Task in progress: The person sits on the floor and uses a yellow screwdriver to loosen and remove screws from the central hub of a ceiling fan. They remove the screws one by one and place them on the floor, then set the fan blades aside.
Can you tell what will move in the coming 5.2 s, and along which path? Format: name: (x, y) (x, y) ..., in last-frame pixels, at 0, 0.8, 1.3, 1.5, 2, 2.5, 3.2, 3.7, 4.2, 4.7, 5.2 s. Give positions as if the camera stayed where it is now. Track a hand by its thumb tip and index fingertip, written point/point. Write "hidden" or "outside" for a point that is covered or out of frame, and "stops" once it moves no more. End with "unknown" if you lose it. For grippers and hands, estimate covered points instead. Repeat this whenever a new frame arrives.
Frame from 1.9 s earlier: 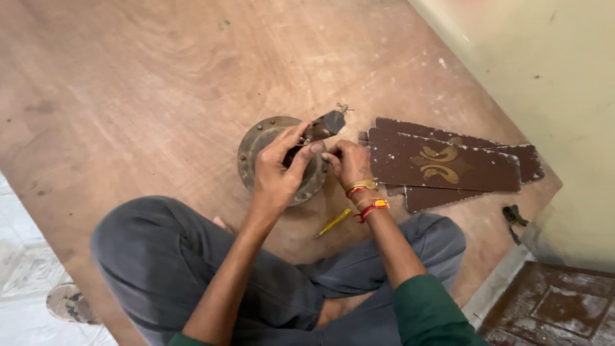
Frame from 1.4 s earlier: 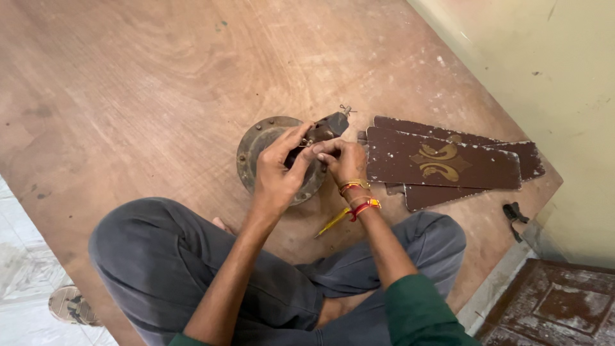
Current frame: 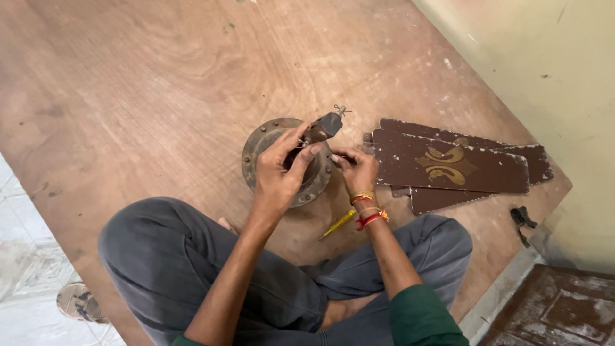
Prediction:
yellow screwdriver: (338, 224) (338, 224) (338, 224) (338, 224) (338, 224) (338, 224) (338, 224) (338, 224) (338, 224) (341, 223) (372, 182)
right hand: (336, 157)/(336, 148) (338, 158)/(329, 154) (338, 163)/(325, 156) (338, 158)/(328, 152) (334, 159)/(328, 154) (328, 155)/(327, 150) (330, 154)/(339, 158) (320, 153)/(333, 161) (323, 150)/(324, 157) (347, 224)/(341, 212) (368, 184)/(372, 171)

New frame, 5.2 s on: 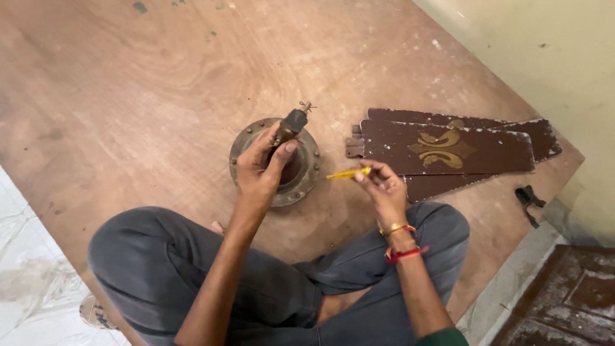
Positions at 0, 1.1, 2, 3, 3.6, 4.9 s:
yellow screwdriver: (348, 174) (341, 160) (320, 162) (297, 161) (288, 149) (281, 154)
right hand: (359, 177)/(362, 163) (342, 163)/(345, 145) (324, 156)/(330, 136) (332, 159)/(334, 139) (335, 146)/(332, 130) (329, 149)/(326, 133)

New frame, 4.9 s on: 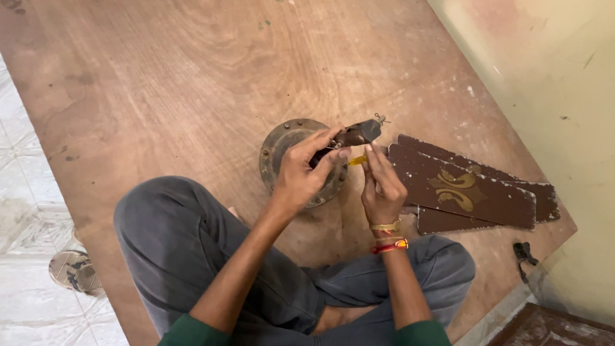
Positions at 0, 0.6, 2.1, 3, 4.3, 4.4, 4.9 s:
right hand: (366, 163)/(370, 148) (370, 158)/(383, 144) (364, 157)/(375, 140) (365, 158)/(373, 141) (364, 162)/(376, 138) (359, 162)/(370, 139) (366, 160)/(377, 141)

